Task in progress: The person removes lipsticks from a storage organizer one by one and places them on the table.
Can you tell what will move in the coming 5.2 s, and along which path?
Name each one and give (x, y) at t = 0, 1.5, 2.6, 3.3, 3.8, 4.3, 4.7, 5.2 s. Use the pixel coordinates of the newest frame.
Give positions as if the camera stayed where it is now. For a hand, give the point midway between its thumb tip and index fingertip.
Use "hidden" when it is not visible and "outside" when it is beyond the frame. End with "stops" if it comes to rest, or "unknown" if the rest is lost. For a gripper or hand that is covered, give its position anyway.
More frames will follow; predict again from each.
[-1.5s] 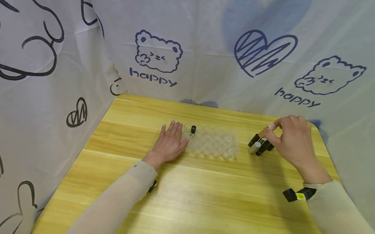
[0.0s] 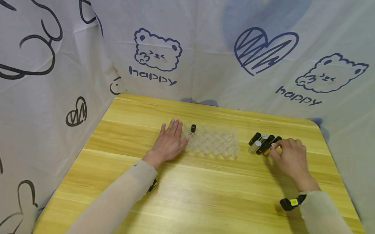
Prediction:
right hand: (269, 147) (271, 144) (210, 126) (193, 127) (193, 127) (192, 128) (192, 126) (193, 124)

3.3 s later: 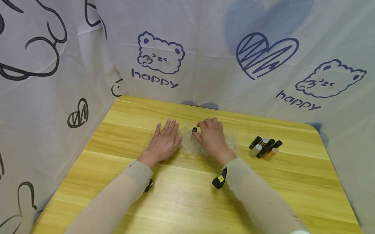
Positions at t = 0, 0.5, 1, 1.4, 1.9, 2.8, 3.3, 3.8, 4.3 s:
black lipstick tube: (194, 133) (194, 132) (194, 132) (193, 132) (193, 131) (203, 122) (247, 129) (293, 144) (280, 154)
right hand: (194, 129) (194, 130) (193, 130) (194, 129) (194, 127) (204, 119) (247, 127) (294, 141) (280, 151)

